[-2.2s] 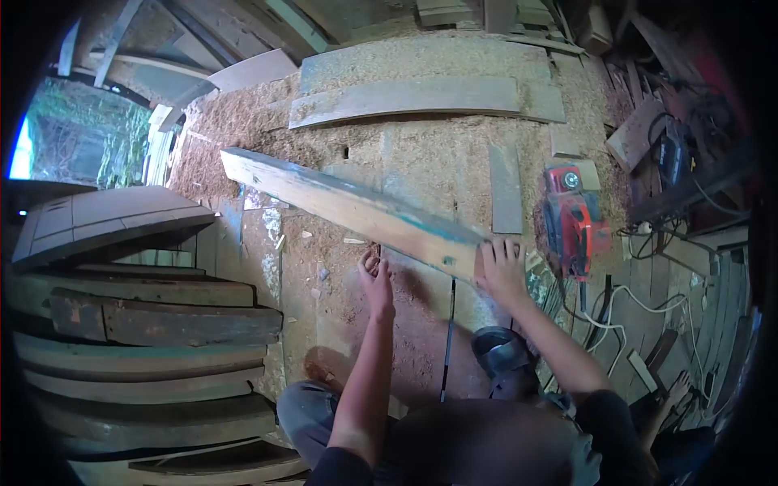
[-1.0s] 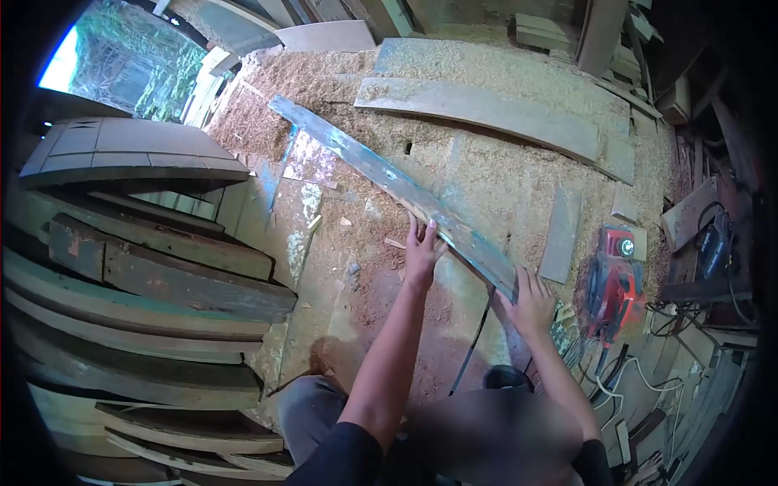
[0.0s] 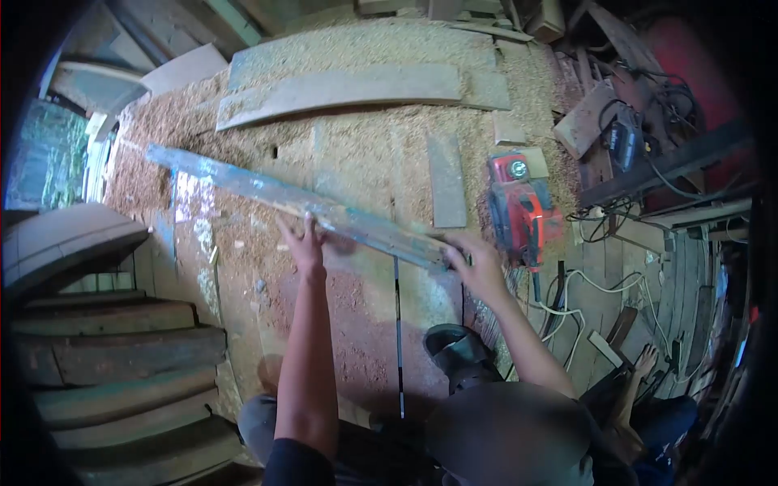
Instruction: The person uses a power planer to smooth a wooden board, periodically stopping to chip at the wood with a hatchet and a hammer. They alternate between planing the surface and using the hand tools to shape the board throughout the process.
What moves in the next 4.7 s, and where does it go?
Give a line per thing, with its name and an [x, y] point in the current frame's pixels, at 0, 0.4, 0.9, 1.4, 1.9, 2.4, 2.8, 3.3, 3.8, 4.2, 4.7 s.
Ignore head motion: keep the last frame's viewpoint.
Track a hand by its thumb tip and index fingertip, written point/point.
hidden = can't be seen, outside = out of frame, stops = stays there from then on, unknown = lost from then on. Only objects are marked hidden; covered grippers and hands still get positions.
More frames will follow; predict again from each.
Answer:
left hand: [305, 215]/[280, 212] [393, 265]/[401, 229] [413, 260]/[429, 242] [407, 256]/[427, 242] [468, 297]/[482, 286] [423, 300]/[441, 281] [412, 296]/[435, 264] [414, 300]/[441, 267] [416, 300]/[440, 269] [409, 293]/[428, 263] [381, 303]/[388, 295]
right hand: [452, 253]/[450, 240] [596, 387]/[608, 368] [521, 333]/[523, 303] [540, 208]/[530, 215] [526, 203]/[519, 219] [519, 213]/[527, 213] [521, 212]/[526, 209] [521, 212]/[526, 212] [519, 212]/[524, 211] [535, 223]/[538, 221] [571, 338]/[577, 339]

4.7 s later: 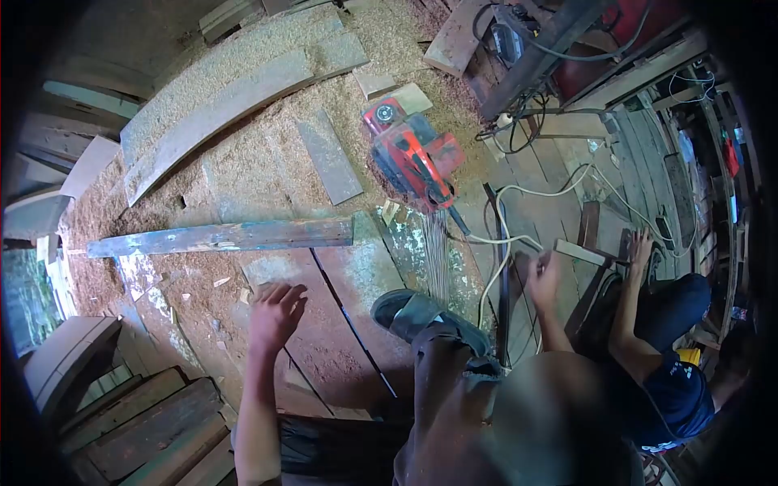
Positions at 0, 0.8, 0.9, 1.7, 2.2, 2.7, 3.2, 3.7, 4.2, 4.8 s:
steel hatchet with dark handle: hidden hidden hidden hidden hidden hidden hidden hidden [707, 304] [471, 234]
left hand: [301, 300]/[302, 290] [278, 469]/[269, 464] [315, 474]/[305, 473] [363, 454]/[344, 455] [293, 437]/[275, 431] [292, 428]/[265, 413] [292, 412]/[267, 392] [294, 406]/[271, 387] [295, 411]/[276, 395] [203, 407]/[191, 383]
right hand: [529, 258]/[537, 257] [491, 262]/[494, 256] [476, 251]/[479, 245] [468, 243]/[471, 234] [552, 318]/[555, 312] [562, 354]/[566, 343] [649, 311]/[654, 305] [695, 330]/[680, 311] [714, 307]/[703, 290] [442, 281]/[444, 275]

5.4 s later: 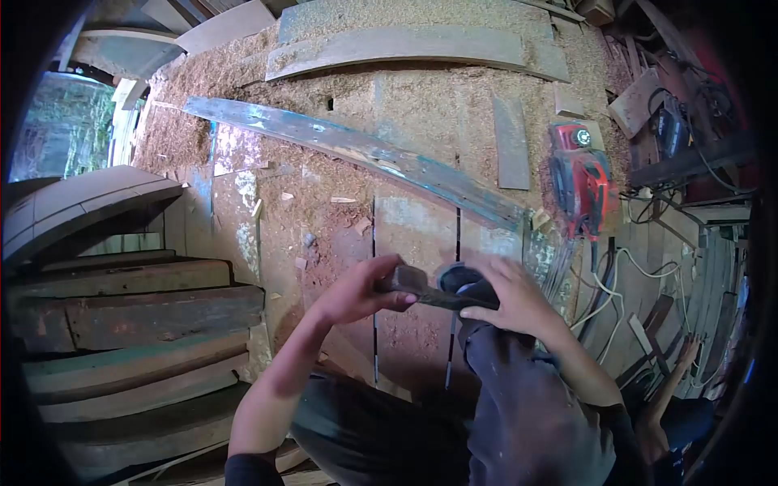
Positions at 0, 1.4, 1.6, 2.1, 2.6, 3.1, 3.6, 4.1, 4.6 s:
long wooden beam with worn blue paint: [359, 149] [373, 156] [360, 149] [362, 135] stops
steel hatchet with dark handle: [425, 293] [504, 236] [477, 223] [394, 192] [367, 199] [358, 189] [434, 199] [340, 166] [227, 136]
left hand: [411, 292]/[407, 273] [378, 159]/[388, 134] [368, 171]/[365, 135] [259, 254]/[261, 236] [270, 243]/[254, 231] stops
right hand: [470, 298]/[479, 267] [487, 263]/[483, 274] [465, 253]/[465, 263] [383, 219]/[387, 228] [341, 232]/[347, 227] [333, 222]/[333, 224] [424, 231]/[416, 250] [317, 195]/[317, 210] [216, 159]/[218, 166]

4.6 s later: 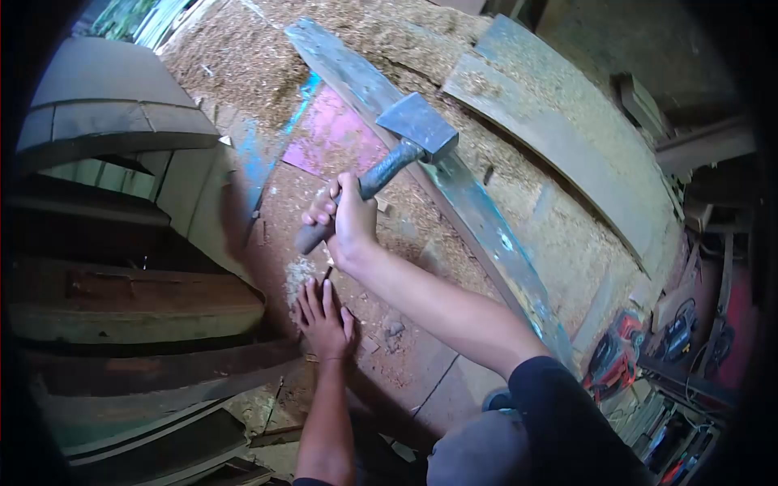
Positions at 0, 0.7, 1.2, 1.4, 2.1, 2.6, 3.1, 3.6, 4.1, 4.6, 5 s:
red and gray power planer: [614, 355] [614, 355] [614, 355] [614, 355] [614, 355] [614, 355] [615, 357] [583, 409] [581, 405] [582, 398] [580, 384]
steel hatchet with dark handle: [390, 163] [280, 59] [346, 10] [419, 107] [469, 354] [492, 414] [471, 398] [455, 386] [424, 386] stops
right hand: [335, 172]/[335, 189] [254, 67]/[244, 83] [371, 55]/[396, 68] [464, 115]/[467, 116] [495, 380]/[504, 365] [543, 420]/[555, 403] [623, 367]/[620, 372] [598, 435]/[597, 428] [592, 434]/[596, 427] [595, 426]/[600, 420] [594, 416]/[597, 409]

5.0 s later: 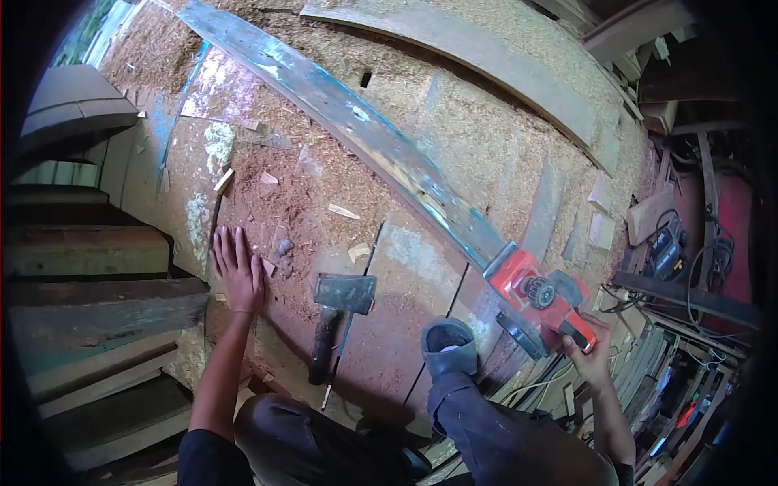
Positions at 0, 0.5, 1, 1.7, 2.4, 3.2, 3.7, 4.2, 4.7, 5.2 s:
red and gray power planer: [539, 301] [513, 268] [488, 240] [417, 158] [333, 81] [264, 55] [220, 35] [200, 19] [184, 7] outside
right hand: [563, 340]/[567, 330] [540, 306]/[545, 293] [518, 271]/[523, 263] [439, 163]/[445, 164] [314, 51]/[338, 57] [228, 19]/[251, 22] [184, 6]/[204, 8] outside outside outside

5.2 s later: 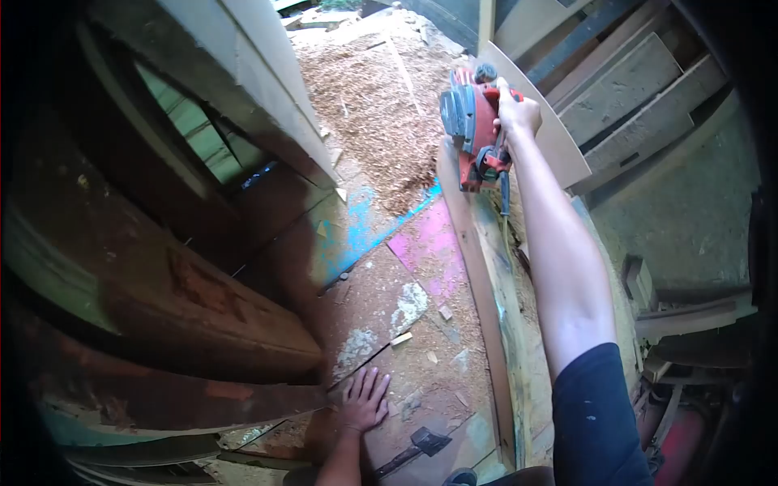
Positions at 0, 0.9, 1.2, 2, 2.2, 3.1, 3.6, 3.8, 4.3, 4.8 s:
red and gray power planer: [475, 124] [662, 357] [671, 441] outside outside outside outside outside [532, 470] [532, 455]
left hand: [385, 401]/[387, 378] [390, 403]/[390, 378] [492, 422]/[504, 401] outside outside [422, 409]/[428, 404] [375, 371]/[381, 354] [378, 372]/[378, 354] stops
right hand: [496, 78]/[499, 105] [692, 386]/[674, 375] unknown

